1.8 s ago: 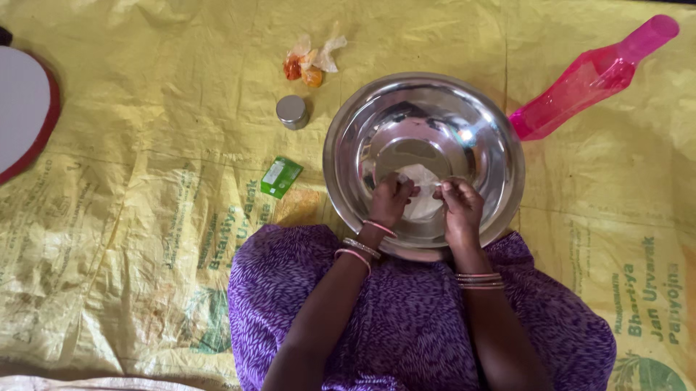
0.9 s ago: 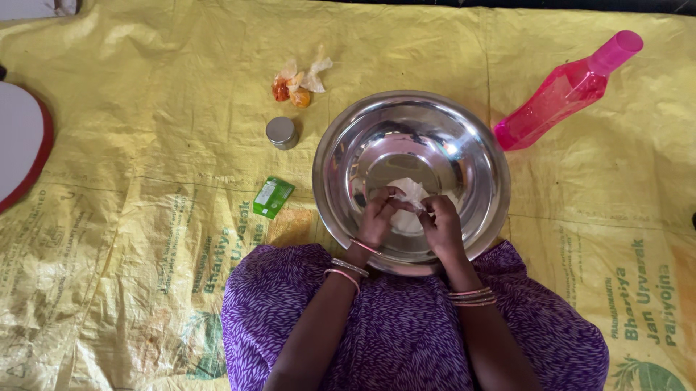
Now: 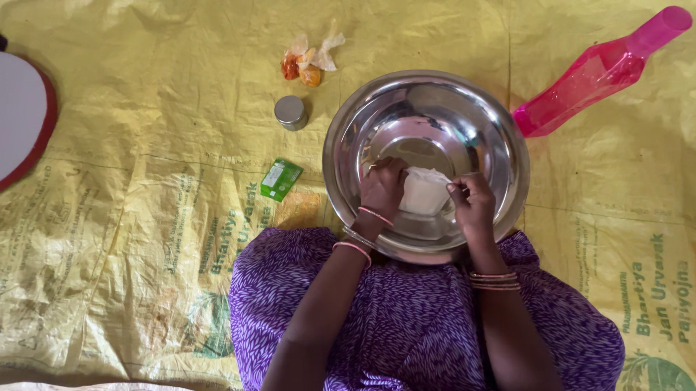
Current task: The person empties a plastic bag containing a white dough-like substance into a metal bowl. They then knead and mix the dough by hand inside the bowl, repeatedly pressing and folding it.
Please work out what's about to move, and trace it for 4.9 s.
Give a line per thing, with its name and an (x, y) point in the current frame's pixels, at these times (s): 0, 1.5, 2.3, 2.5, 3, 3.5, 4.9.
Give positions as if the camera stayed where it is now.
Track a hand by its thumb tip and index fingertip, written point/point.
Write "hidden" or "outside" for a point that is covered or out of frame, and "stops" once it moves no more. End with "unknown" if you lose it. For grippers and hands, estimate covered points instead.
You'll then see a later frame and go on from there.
clear plastic bag: (424, 191) (429, 184) (429, 167) (434, 169) (423, 170) (421, 175) (430, 164)
left hand: (405, 173)/(405, 169) (404, 148)/(404, 148) (396, 164)/(397, 159) (414, 180)/(416, 168) (405, 178)/(409, 163) (415, 191)/(417, 187) (420, 197)/(431, 188)
right hand: (448, 185)/(456, 183) (473, 168)/(475, 167) (498, 169)/(501, 167) (481, 166)/(484, 163) (436, 172)/(432, 172) (424, 198)/(410, 147) (432, 182)/(424, 170)

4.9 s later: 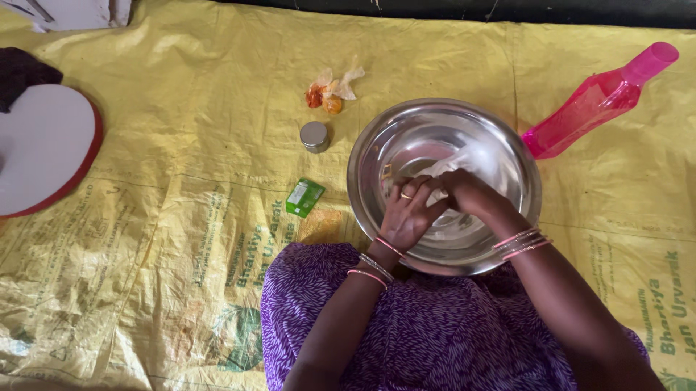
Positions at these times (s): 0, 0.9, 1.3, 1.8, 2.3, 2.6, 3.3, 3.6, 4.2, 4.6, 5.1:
clear plastic bag: (445, 180) (460, 175) (440, 184) (451, 181) (456, 180) (451, 182) (438, 182) (440, 184) (438, 185) (440, 183) (452, 180)
left hand: (437, 211)/(448, 202) (432, 214)/(439, 209) (437, 218)/(444, 214) (440, 216)/(446, 209) (440, 215)/(444, 212) (439, 214)/(444, 209) (439, 212)/(444, 207) (433, 197)/(435, 182) (404, 191)/(418, 181) (403, 194)/(418, 184) (411, 194)/(422, 185)
right hand: (447, 200)/(439, 188) (484, 157)/(482, 112) (447, 198)/(439, 189) (467, 203)/(461, 207) (474, 178)/(474, 126) (468, 183)/(455, 180) (448, 208)/(430, 177) (454, 210)/(431, 172) (461, 210)/(431, 157) (458, 209)/(431, 147) (468, 142)/(469, 113)

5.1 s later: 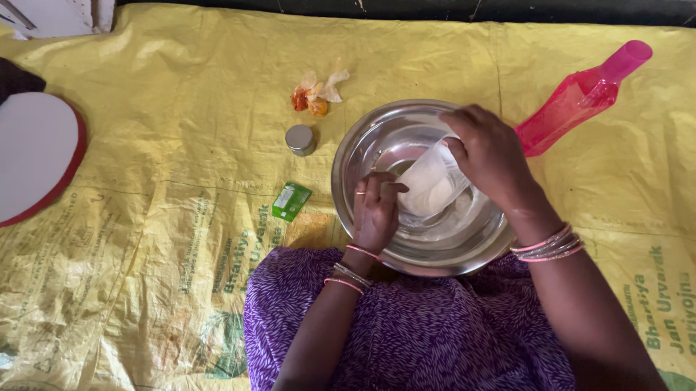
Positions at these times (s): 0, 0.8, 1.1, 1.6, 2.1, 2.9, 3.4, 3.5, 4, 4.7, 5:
clear plastic bag: (431, 182) (431, 201) (427, 199) (427, 187) (419, 191) (421, 183) (427, 177) (429, 177) (427, 182) (431, 195) (438, 194)
left hand: (392, 197)/(403, 188) (422, 218)/(427, 190) (405, 208)/(407, 185) (407, 208)/(404, 177) (410, 214)/(409, 180) (411, 217)/(400, 166) (404, 210)/(394, 174) (406, 213)/(400, 181) (417, 217)/(390, 180) (407, 211)/(402, 200) (410, 217)/(409, 199)
right hand: (445, 144)/(444, 116) (413, 174)/(414, 175) (412, 185)/(415, 171) (438, 204)/(434, 199) (424, 205)/(415, 188) (424, 200)/(398, 144) (487, 170)/(495, 144) (466, 190)/(468, 168) (434, 212)/(447, 173) (431, 198)/(428, 192) (446, 200)/(446, 188)

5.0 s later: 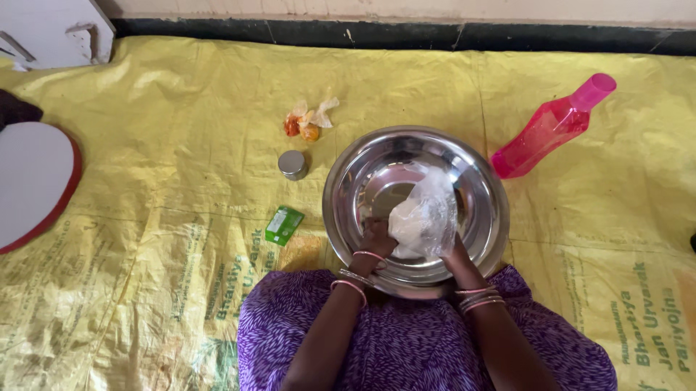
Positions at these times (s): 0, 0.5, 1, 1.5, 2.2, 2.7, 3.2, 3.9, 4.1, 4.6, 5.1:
clear plastic bag: (423, 217) (430, 211) (435, 227) (438, 227) (420, 222) (417, 225) (417, 226) (420, 222) (419, 222) (416, 222) (414, 233)
left hand: (396, 240)/(395, 223) (406, 247)/(406, 213) (413, 263)/(411, 216) (424, 269)/(412, 212) (406, 246)/(404, 213) (402, 248)/(403, 217) (402, 248)/(402, 217) (407, 245)/(406, 218) (406, 242)/(404, 217) (407, 239)/(411, 227) (405, 236)/(407, 222)
right hand: (430, 223)/(430, 212) (439, 237)/(434, 215) (432, 248)/(435, 223) (436, 248)/(433, 227) (430, 264)/(429, 211) (429, 264)/(427, 213) (422, 259)/(425, 217) (425, 246)/(424, 225) stops

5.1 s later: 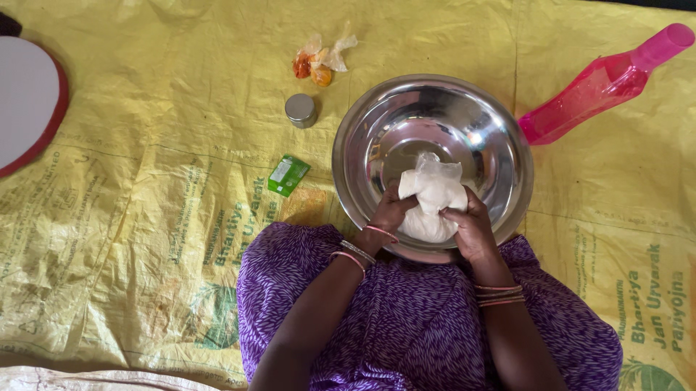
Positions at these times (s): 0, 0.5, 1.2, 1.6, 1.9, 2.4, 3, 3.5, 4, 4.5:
clear plastic bag: (432, 195) (432, 198) (425, 196) (428, 197) (428, 194) (429, 185) (422, 181) (415, 182) (445, 156) (466, 144)
left hand: (422, 198)/(425, 183) (420, 201)/(425, 186) (412, 190)/(411, 178) (409, 181)/(414, 172) (412, 187)/(416, 168) (397, 174)/(400, 158) (381, 164)/(391, 170) (400, 171)/(401, 172) (366, 159)/(372, 153) (362, 157)/(368, 155)
right hand: (443, 210)/(447, 184) (442, 212)/(446, 184) (436, 212)/(437, 187) (453, 209)/(444, 178) (462, 211)/(446, 179) (470, 207)/(455, 180) (459, 196)/(464, 174) (422, 182)/(420, 163) (481, 138)/(485, 132) (508, 140)/(503, 130)

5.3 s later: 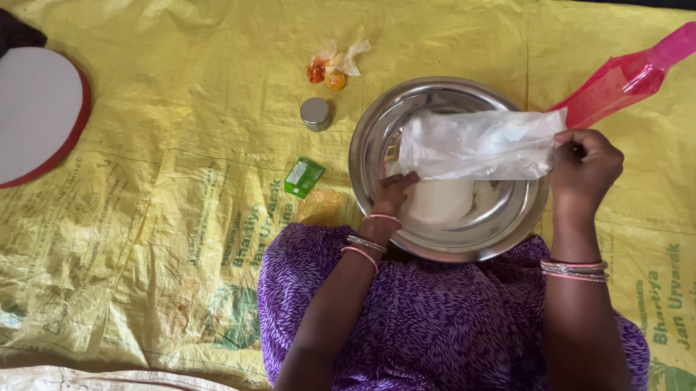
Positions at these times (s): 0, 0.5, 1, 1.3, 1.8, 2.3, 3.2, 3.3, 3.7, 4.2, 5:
clear plastic bag: (481, 146) (464, 153) (447, 167) (449, 168) (481, 175) (486, 177) (490, 158) (487, 155) (471, 154) (478, 157) (504, 140)
left hand: (417, 174)/(418, 178) (409, 170)/(413, 168) (401, 167)/(406, 169) (400, 167)/(407, 168) (405, 172)/(413, 176) (424, 183)/(421, 167) (416, 181)/(402, 158) (409, 173)/(396, 154) (420, 176)/(405, 152) (400, 161)/(409, 168) (388, 164)/(394, 163)
right hand: (561, 138)/(554, 140) (521, 175)/(526, 157) (505, 191)/(504, 177) (506, 189)/(506, 180) (566, 160)/(564, 161) (578, 138)/(576, 140) (575, 151)/(576, 137) (560, 158)/(567, 136) (552, 151)/(556, 154) (554, 154)/(558, 153) (569, 151)/(575, 150)

